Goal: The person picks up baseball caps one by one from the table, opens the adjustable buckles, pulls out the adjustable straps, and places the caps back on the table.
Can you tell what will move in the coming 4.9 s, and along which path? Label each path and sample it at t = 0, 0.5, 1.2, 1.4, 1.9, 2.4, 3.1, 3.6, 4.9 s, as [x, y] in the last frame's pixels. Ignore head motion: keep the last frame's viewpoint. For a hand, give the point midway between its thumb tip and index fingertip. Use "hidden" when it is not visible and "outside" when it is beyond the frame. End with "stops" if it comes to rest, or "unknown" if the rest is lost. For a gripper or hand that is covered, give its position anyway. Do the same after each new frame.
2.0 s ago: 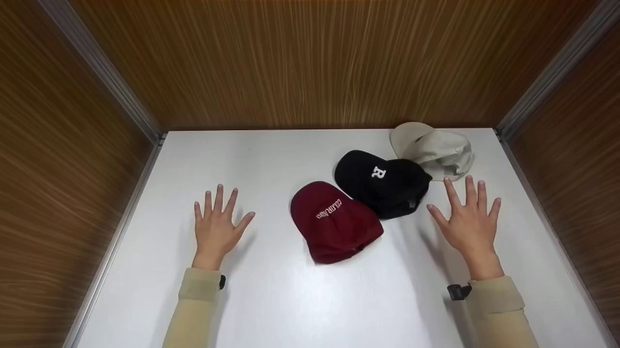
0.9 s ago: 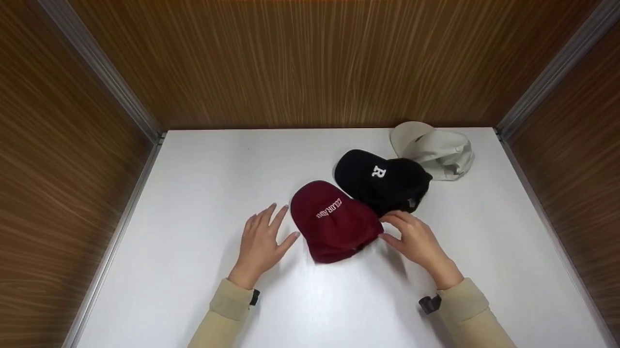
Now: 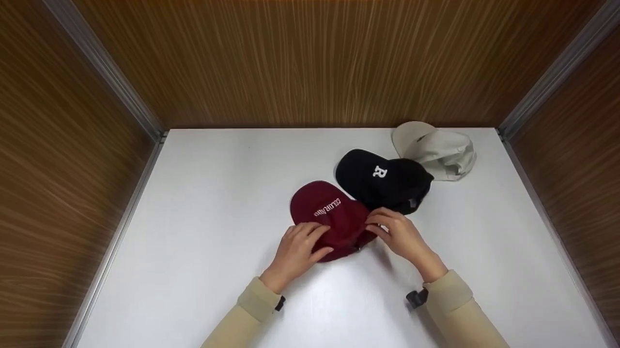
maroon baseball cap: [334, 219] [331, 218] [327, 205] [325, 202] [327, 201] [328, 198] [322, 194] [321, 189] [318, 179]
left hand: [336, 235] [327, 229] [310, 197] [306, 193] [310, 192] [311, 190] [303, 192] [316, 216] [299, 188]
right hand: [371, 224] [367, 216] [373, 208] [377, 209] [365, 201] [364, 195] [362, 183] [359, 178] [357, 192]

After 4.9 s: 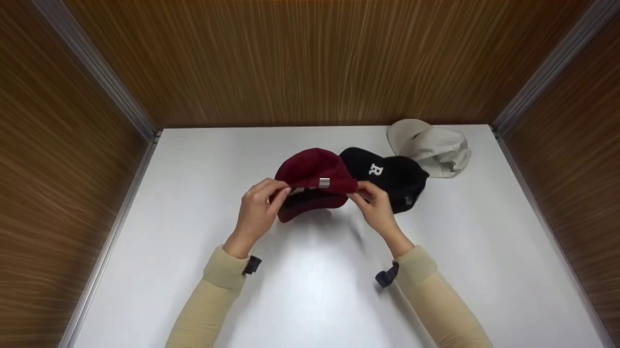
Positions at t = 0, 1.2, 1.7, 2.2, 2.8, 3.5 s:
maroon baseball cap: [314, 178] [322, 232] [323, 235] stops
left hand: [295, 187] [303, 198] [305, 200] [305, 201] [307, 202] [314, 201]
right hand: [354, 190] [358, 211] [360, 208] [346, 198] [342, 193] [342, 188]

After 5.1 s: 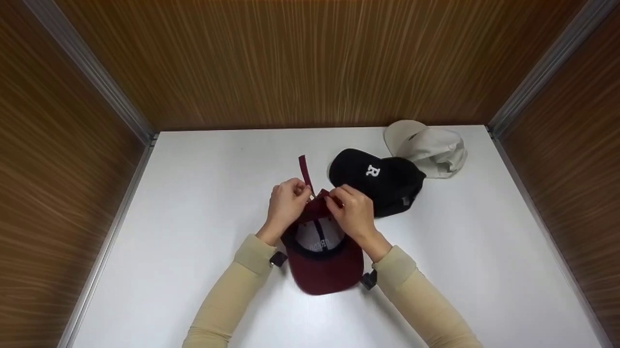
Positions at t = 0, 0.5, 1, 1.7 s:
left hand: [314, 187] [319, 205] [319, 209] [314, 208]

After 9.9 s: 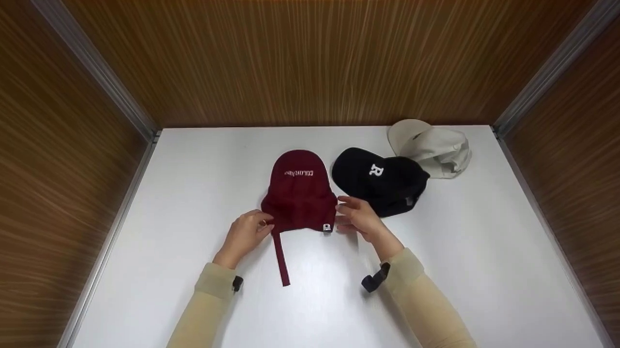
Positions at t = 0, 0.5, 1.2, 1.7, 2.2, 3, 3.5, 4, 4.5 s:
maroon baseball cap: [299, 192] [300, 192] [298, 190] [285, 185] [269, 177] [250, 163] [245, 162] stops
left hand: [278, 220] [290, 201] [300, 195] [282, 190] [262, 179] [241, 162] [240, 163] [262, 169] [295, 188]
right hand: [342, 201] [337, 205] [325, 201] [309, 196] [305, 195] [307, 191] [317, 187] [337, 187] [371, 190]

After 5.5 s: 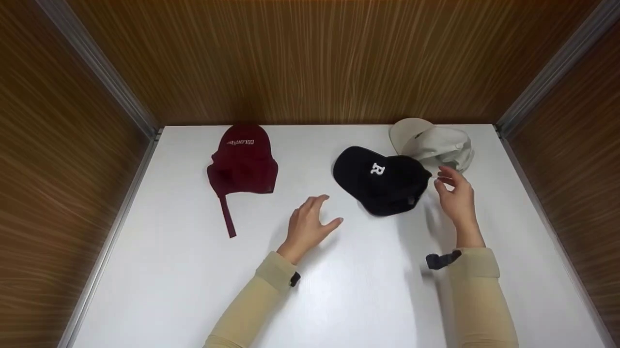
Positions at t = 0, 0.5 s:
left hand: [340, 204] [354, 208]

